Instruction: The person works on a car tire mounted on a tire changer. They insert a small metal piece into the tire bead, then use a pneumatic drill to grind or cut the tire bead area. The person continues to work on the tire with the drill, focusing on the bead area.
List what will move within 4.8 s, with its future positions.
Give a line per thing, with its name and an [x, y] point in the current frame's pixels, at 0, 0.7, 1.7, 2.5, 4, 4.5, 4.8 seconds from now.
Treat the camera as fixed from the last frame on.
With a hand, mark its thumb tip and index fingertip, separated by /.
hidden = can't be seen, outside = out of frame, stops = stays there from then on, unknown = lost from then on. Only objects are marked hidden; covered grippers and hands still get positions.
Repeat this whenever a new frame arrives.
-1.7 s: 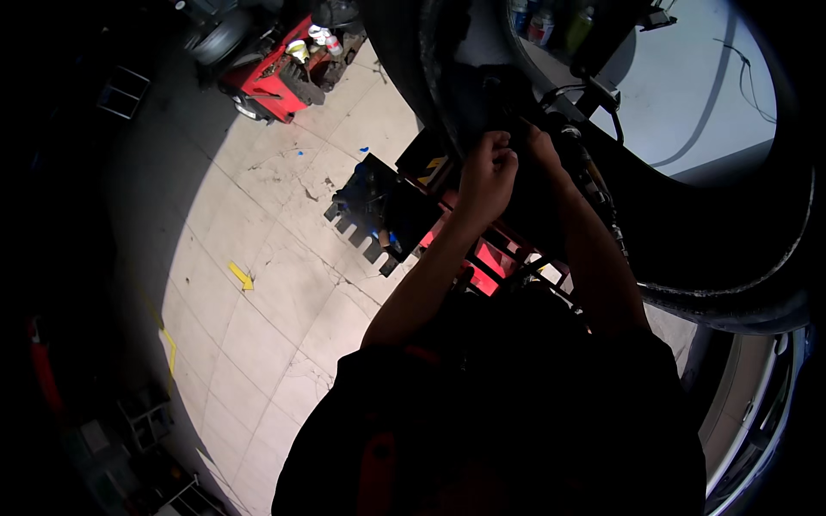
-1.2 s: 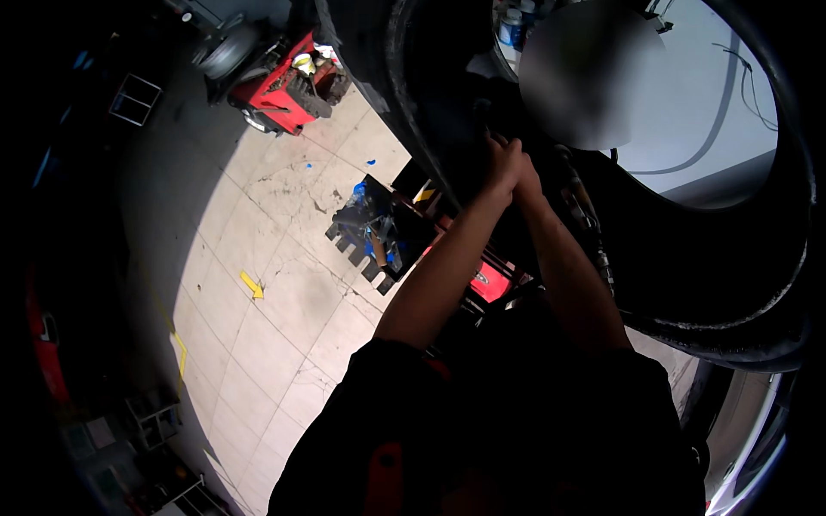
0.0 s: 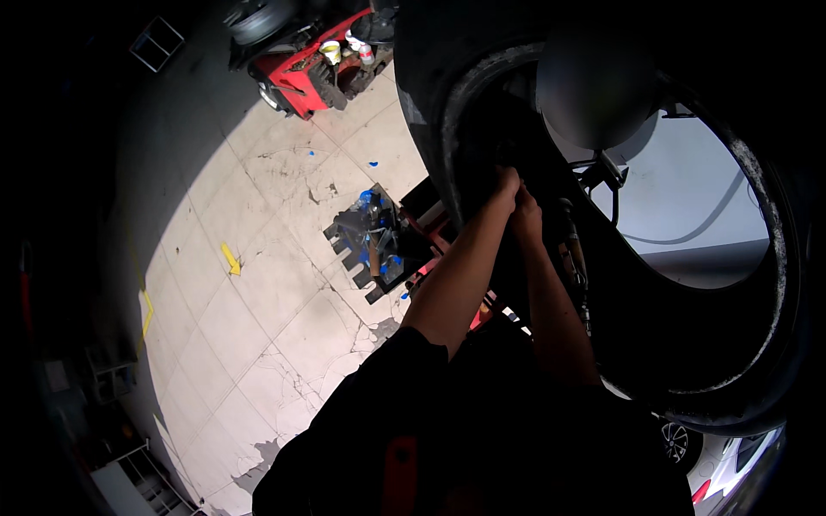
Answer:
left hand: [511, 169]/[519, 173] [504, 158]/[502, 156] [504, 136]/[506, 147] [497, 137]/[505, 151] [518, 144]/[517, 147] [510, 132]/[512, 149] [510, 134]/[515, 147]
right hand: [505, 193]/[513, 176] [502, 181]/[508, 163] [502, 174]/[510, 158] [498, 181]/[502, 172] [507, 180]/[511, 167] [517, 188]/[511, 179] [536, 185]/[531, 179]

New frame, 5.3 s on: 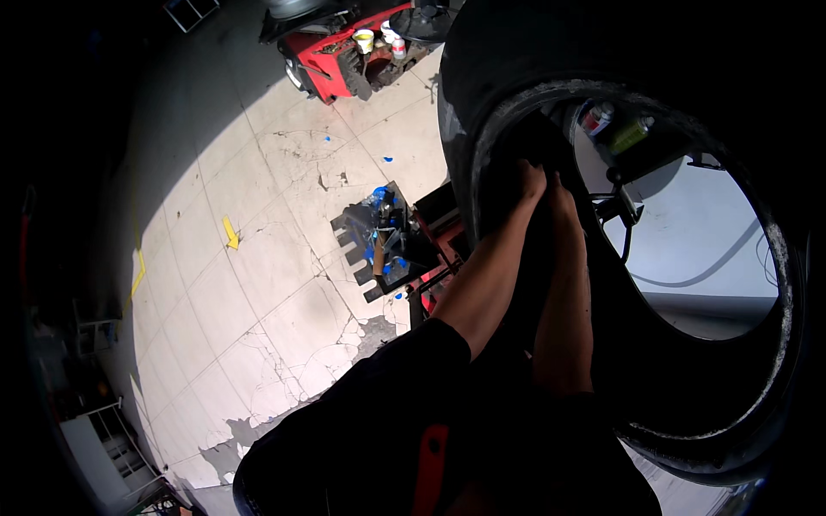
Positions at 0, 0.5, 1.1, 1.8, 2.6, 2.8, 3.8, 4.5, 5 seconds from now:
left hand: [539, 165]/[528, 171] [537, 165]/[524, 168] [545, 172]/[534, 170] [542, 175]/[533, 170] [549, 170]/[555, 170] [549, 176]/[551, 177] [542, 180]/[538, 172] [568, 171]/[572, 165] [561, 175]/[558, 167]
right hand: [557, 171]/[537, 189] [534, 170]/[522, 168] [537, 169]/[524, 165] [544, 170]/[545, 170] [541, 167]/[545, 161] [537, 169]/[540, 162] [533, 174]/[540, 166] [555, 174]/[553, 166] [551, 177]/[553, 167]

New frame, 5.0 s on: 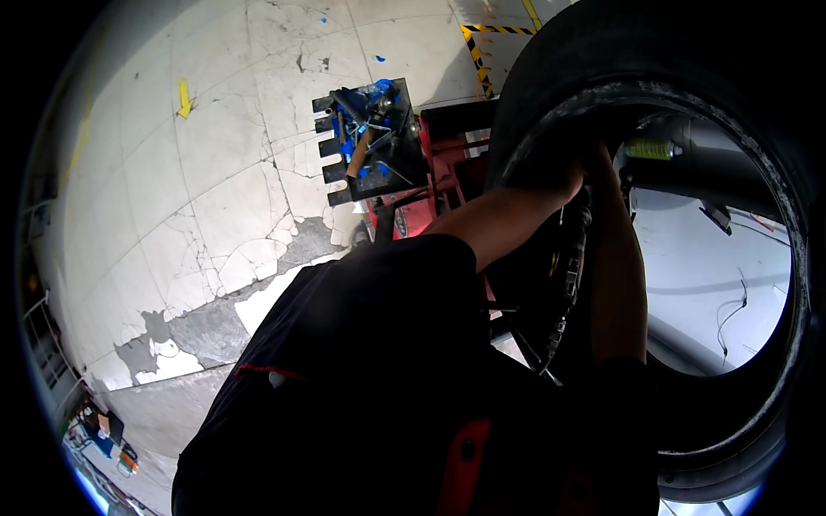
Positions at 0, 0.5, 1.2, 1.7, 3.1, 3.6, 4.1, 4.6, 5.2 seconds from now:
left hand: [580, 151]/[579, 142] [571, 157]/[569, 154] [560, 137]/[555, 135] [557, 120]/[550, 119] [551, 119]/[539, 118] [557, 127]/[547, 113] [541, 122]/[536, 119] [546, 127]/[539, 126] [561, 153]/[558, 148]
right hand: [567, 147]/[572, 140] [558, 147]/[562, 144] [556, 147]/[560, 144] [545, 141]/[547, 145] [543, 136]/[538, 139] [541, 138]/[537, 145] [561, 140]/[549, 136] [552, 132]/[534, 137] [556, 133]/[550, 136]

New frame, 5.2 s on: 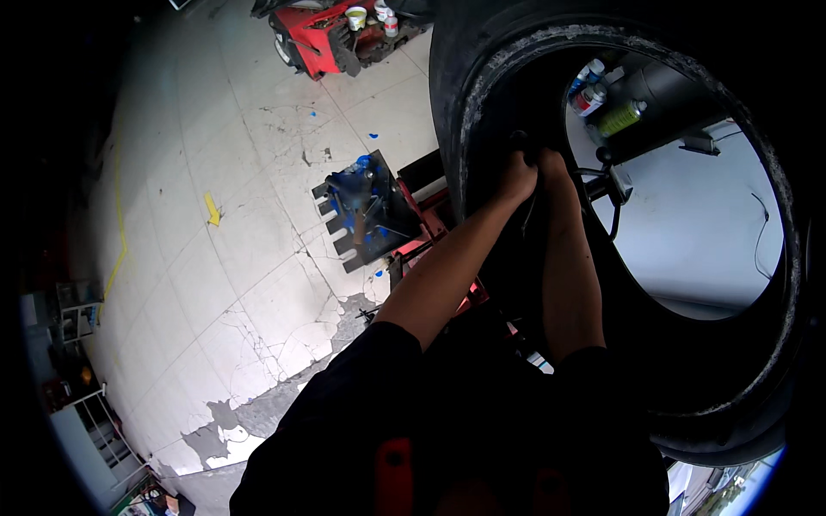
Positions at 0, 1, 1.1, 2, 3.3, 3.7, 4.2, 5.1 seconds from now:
left hand: [530, 163]/[528, 159] [521, 152]/[517, 142] [519, 150]/[516, 141] [513, 152]/[513, 155] [528, 147]/[525, 153] [525, 148]/[523, 146] [522, 161]/[517, 155] [524, 160]/[517, 152]
right hand: [525, 147]/[523, 152] [526, 158]/[531, 156] [527, 158]/[532, 157] [528, 148]/[531, 150] [529, 182]/[524, 182] [519, 156]/[518, 149] [517, 150]/[520, 147] [513, 142]/[516, 142]

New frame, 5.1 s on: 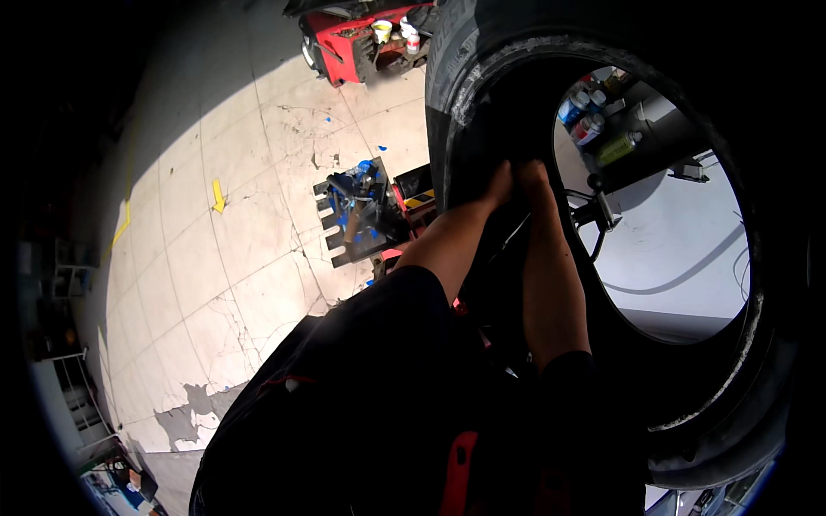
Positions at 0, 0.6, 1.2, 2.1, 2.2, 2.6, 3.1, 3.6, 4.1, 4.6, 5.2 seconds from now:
small black rubber plug piece: hidden hidden hidden hidden hidden hidden [288, 268] [286, 275] [301, 282] [303, 290] [304, 296]
left hand: [505, 182]/[500, 175] [501, 180]/[499, 181] [519, 186]/[505, 192] [300, 268]/[314, 275] [273, 287]/[294, 295] [238, 300]/[291, 281] [267, 253]/[309, 255] [282, 275]/[300, 271] [280, 283]/[301, 290] [297, 305]/[286, 289] [299, 324]/[300, 293]
right hand: [500, 167]/[503, 167] [500, 169]/[504, 172] [523, 156]/[514, 170] [307, 260]/[285, 242] [291, 284]/[273, 272] [286, 298]/[280, 288] [305, 277]/[309, 267] [306, 277]/[308, 268] [314, 294]/[306, 282] [311, 304]/[304, 285] [308, 308]/[294, 301]

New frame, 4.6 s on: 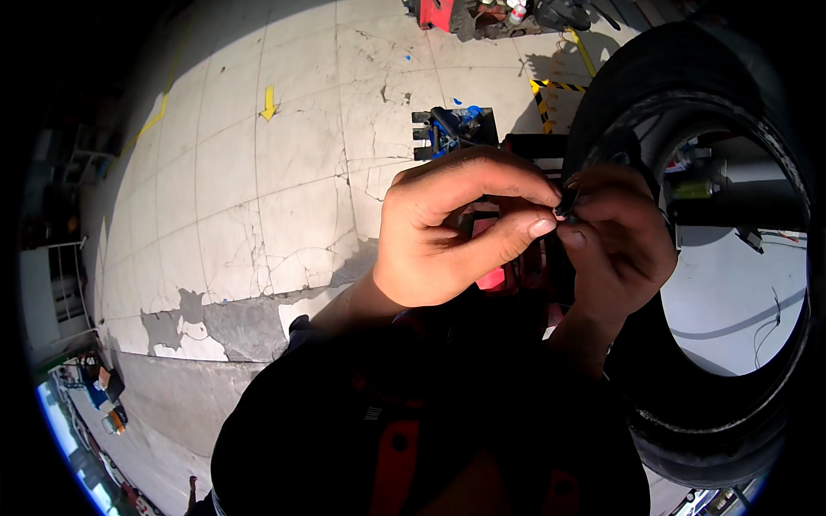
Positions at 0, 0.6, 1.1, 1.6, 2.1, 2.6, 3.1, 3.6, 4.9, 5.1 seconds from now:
small black rubber plug piece: [565, 206] [562, 213] [562, 215] [564, 208] [565, 205] [567, 203] [578, 228] [469, 159] hidden hidden
left hand: [544, 220]/[544, 195] [536, 242]/[543, 207] [534, 224]/[547, 201] [534, 224]/[551, 201] [532, 223]/[545, 199] [540, 223]/[542, 204] [547, 251]/[561, 232] [466, 160]/[468, 156] [380, 174]/[395, 180] [404, 167]/[416, 174]
right hand: [551, 225]/[577, 201] [546, 228]/[571, 215] [550, 226]/[573, 221] [548, 227]/[577, 215] [551, 221]/[579, 206] [575, 215]/[574, 195] [610, 227]/[574, 206] [488, 200]/[492, 175] [616, 160]/[619, 158] [589, 164]/[604, 158]

